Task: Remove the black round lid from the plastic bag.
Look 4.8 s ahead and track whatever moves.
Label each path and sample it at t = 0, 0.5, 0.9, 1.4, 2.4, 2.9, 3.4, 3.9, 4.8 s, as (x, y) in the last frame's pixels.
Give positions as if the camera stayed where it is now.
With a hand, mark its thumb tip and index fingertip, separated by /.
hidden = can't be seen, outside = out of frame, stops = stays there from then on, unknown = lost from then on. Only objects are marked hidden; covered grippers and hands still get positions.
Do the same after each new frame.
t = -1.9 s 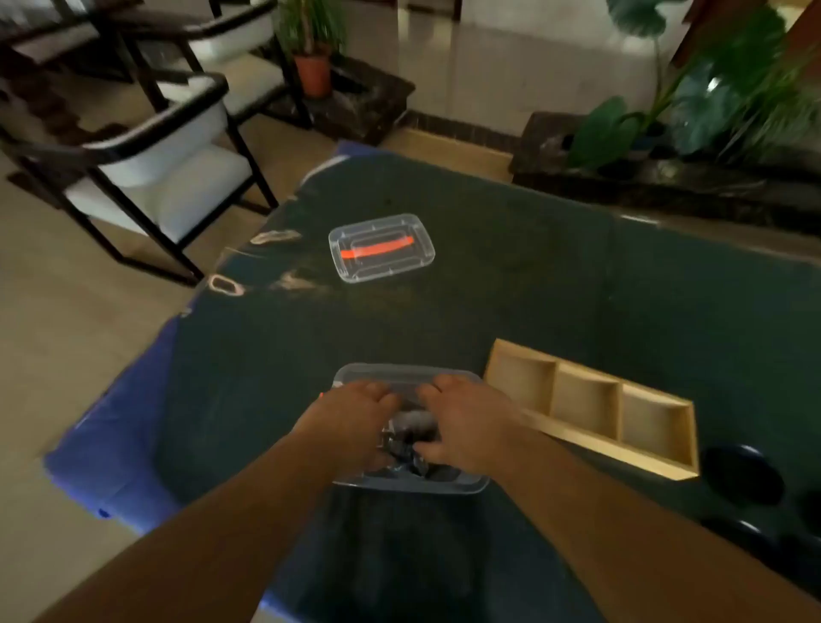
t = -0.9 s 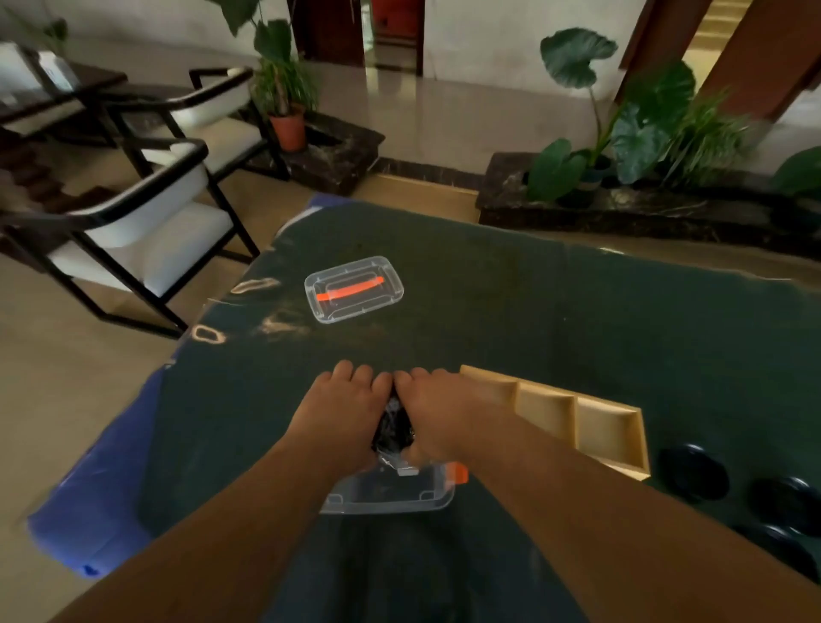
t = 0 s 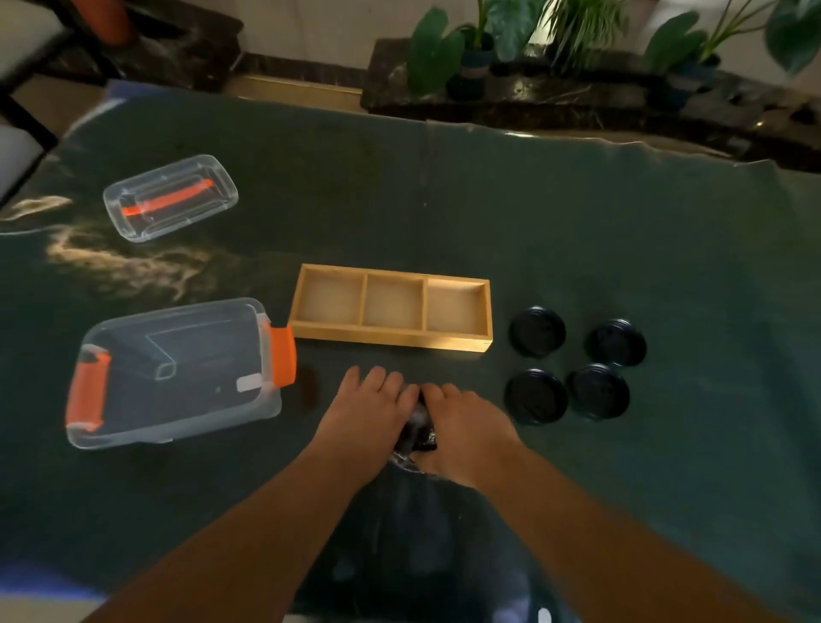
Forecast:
clear plastic bag: (414, 437) (422, 431) (417, 432) (428, 431) (425, 414) (442, 409) (456, 419) (433, 428) (384, 403)
stack of black lids: (416, 434) (419, 418) (417, 402) (422, 408) (417, 389) (424, 398) (430, 406) (428, 387) (450, 329)
stack of black lids: hidden hidden hidden hidden hidden hidden hidden (405, 403) (425, 346)
stack of black lids: hidden hidden hidden hidden hidden hidden hidden (381, 420) (399, 364)
left hand: (392, 434)/(411, 374) (407, 440)/(415, 408) (415, 415)/(405, 443) (420, 404)/(410, 405) (367, 399)/(370, 414) (383, 402)/(383, 415) (338, 375)/(350, 399) (347, 387)/(356, 407) (352, 363)/(333, 340)
right hand: (412, 453)/(422, 394) (439, 425)/(429, 422) (421, 420)/(402, 424) (434, 393)/(439, 403) (393, 442)/(398, 349) (418, 452)/(394, 356) (404, 426)/(416, 372) (414, 411)/(379, 414) (407, 361)/(464, 287)

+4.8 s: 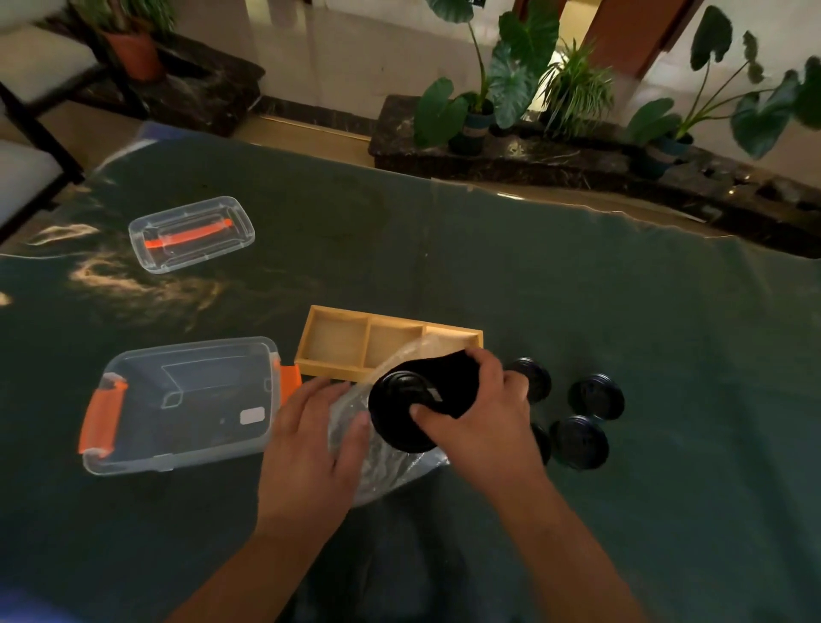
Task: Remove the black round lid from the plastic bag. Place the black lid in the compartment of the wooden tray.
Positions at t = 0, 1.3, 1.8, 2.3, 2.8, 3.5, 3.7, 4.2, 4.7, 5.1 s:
clear plastic bag: (382, 443) (394, 501) stops
stack of black lids: (452, 383) (400, 420) (371, 352) (333, 324) (330, 329) stops
stack of black lids: (428, 396) (348, 431) (310, 361) (261, 355) (282, 362) (392, 371) (404, 368) (391, 362) (383, 364) (388, 357)
stack of black lids: (404, 411) (305, 442) (263, 367) (216, 361) (237, 366) (352, 363) (359, 362) (349, 354) (333, 356) (326, 346)
left hand: (364, 409)/(346, 384) (358, 439)/(341, 391) (292, 366)/(285, 327) (231, 353)/(241, 324) (255, 361)/(258, 326) (388, 377)/(368, 325) (395, 374)/(378, 320) (385, 373)/(369, 316) (367, 373)/(352, 318) (351, 363)/(339, 314)
right hand: (412, 409)/(465, 344) (372, 420)/(380, 384) (346, 337)/(364, 321) (308, 343)/(331, 298) (312, 347)/(340, 285) (391, 333)/(375, 347) (395, 343)/(386, 340) (370, 344)/(371, 333) (360, 346)/(362, 334) (375, 337)/(373, 325)

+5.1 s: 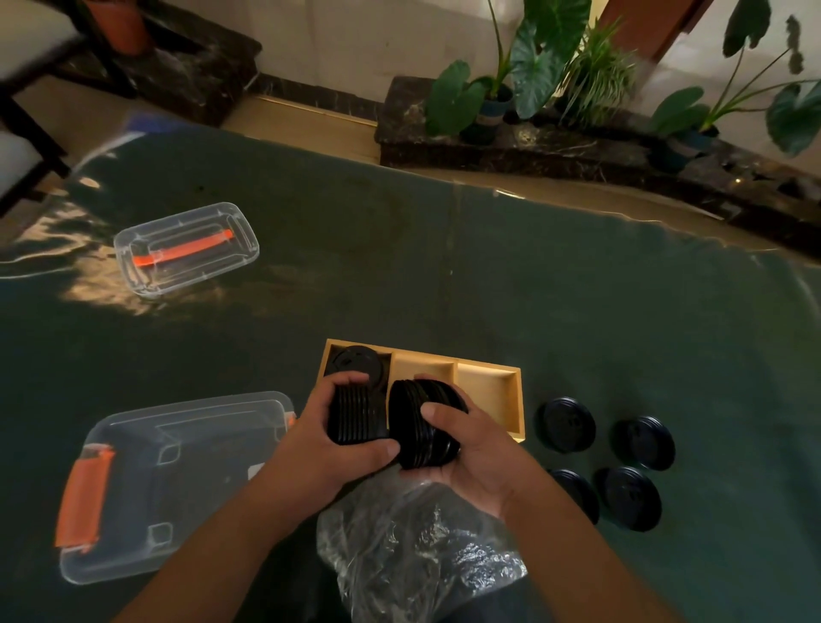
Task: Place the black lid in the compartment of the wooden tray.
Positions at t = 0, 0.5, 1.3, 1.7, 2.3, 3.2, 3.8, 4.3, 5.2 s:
stack of black lids: (426, 423) (423, 377) (421, 388) stops
stack of black lids: (357, 419) (355, 440) (451, 421) (494, 399) stops
black round lid: (571, 497) (571, 497) (571, 497) (571, 497) (561, 501) (547, 506) (566, 502) (518, 478) (549, 469)
black round lid: (629, 498) (629, 498) (629, 498) (629, 498) (629, 498) (646, 565) (582, 502) (526, 476) (557, 468)
black round lid: (566, 424) (566, 424) (566, 424) (566, 424) (566, 424) (566, 424) (566, 424) (571, 434) (563, 463)
left hand: (394, 458)/(374, 381) (403, 472)/(376, 393) (459, 405)/(468, 407) (513, 422)/(485, 438) (471, 406)/(480, 433) (556, 500)/(554, 497) (623, 485)/(588, 495) (529, 469)/(522, 458) (546, 464)/(538, 452)
right hand: (418, 412)/(409, 385) (405, 404)/(419, 343) (431, 466)/(467, 368) (476, 431)/(516, 362) (512, 433)/(539, 403) (614, 560)/(657, 513) (566, 541)/(597, 457) (581, 463)/(575, 456) (599, 510)/(592, 504)

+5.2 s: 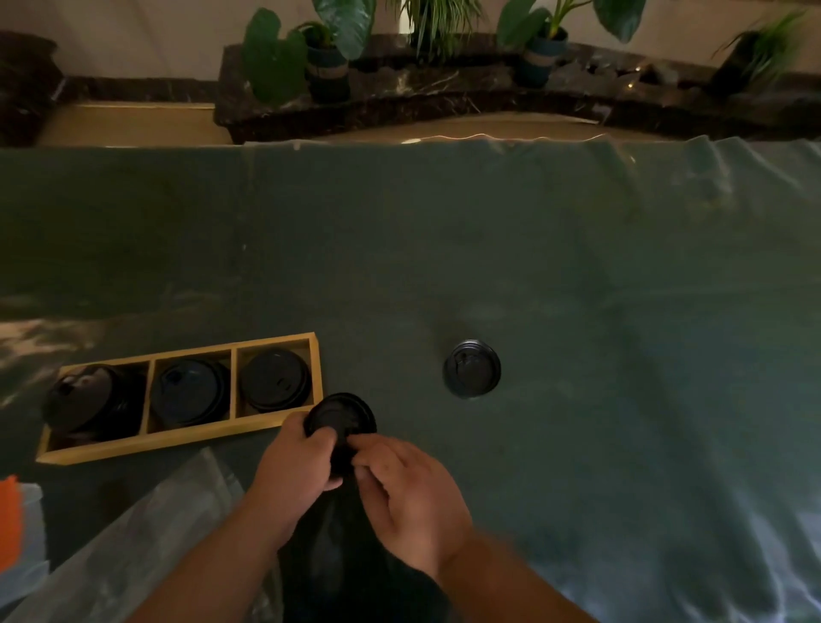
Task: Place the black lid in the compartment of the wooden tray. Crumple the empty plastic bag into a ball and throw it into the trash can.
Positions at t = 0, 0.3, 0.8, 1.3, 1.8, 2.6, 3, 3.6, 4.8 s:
clear plastic bag: (154, 550) (154, 550) (154, 550) (154, 550) (154, 550) outside outside hidden hidden
black round lid: (339, 434) (341, 437) (325, 443) (272, 395) (263, 375) (232, 401) hidden hidden hidden
black round lid: (340, 432) (341, 435) (326, 440) (275, 394) (265, 374) (231, 400) hidden hidden hidden
black round lid: (341, 425) (343, 433) (327, 437) (280, 392) (267, 373) (231, 398) hidden hidden hidden
black round lid: (472, 369) (471, 368) (351, 415) (279, 389) (266, 371) (230, 397) hidden hidden hidden
left hand: (329, 431)/(325, 420) (330, 438)/(328, 421) (315, 426)/(324, 415) (248, 401)/(247, 393) (268, 407)/(255, 359) outside outside unknown
right hand: (365, 467)/(359, 463) (465, 393)/(469, 371) (343, 464)/(342, 455) (279, 396)/(295, 372) (278, 364)/(293, 350) (150, 616)/(159, 565) outside unknown

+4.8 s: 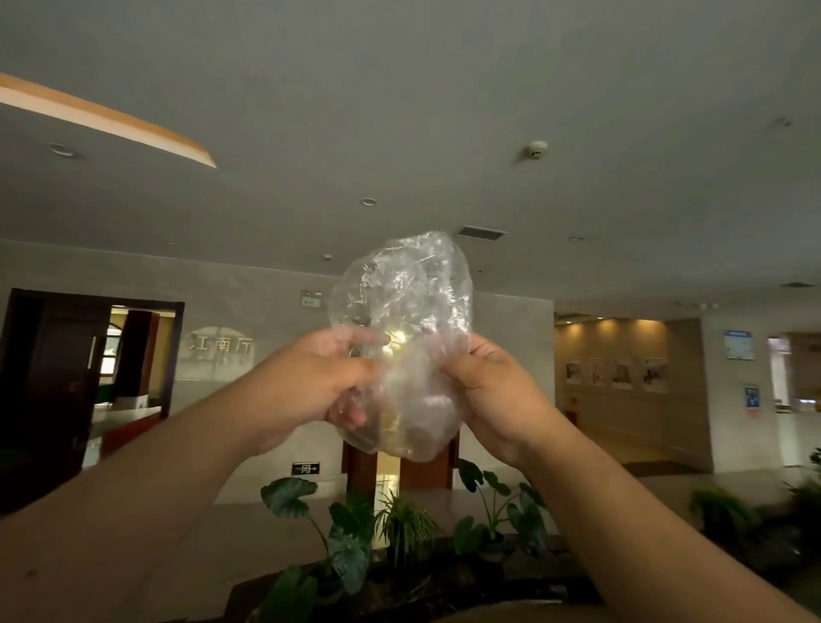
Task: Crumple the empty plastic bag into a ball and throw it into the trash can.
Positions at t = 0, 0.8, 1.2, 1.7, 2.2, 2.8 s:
clear plastic bag: (402, 347) (413, 357) (395, 369) outside outside hidden
left hand: (396, 375)/(389, 342) (396, 362)/(405, 333) (377, 367)/(384, 349) outside outside outside
right hand: (433, 355)/(414, 346) (457, 326)/(435, 311) (417, 373)/(413, 352) outside outside unknown

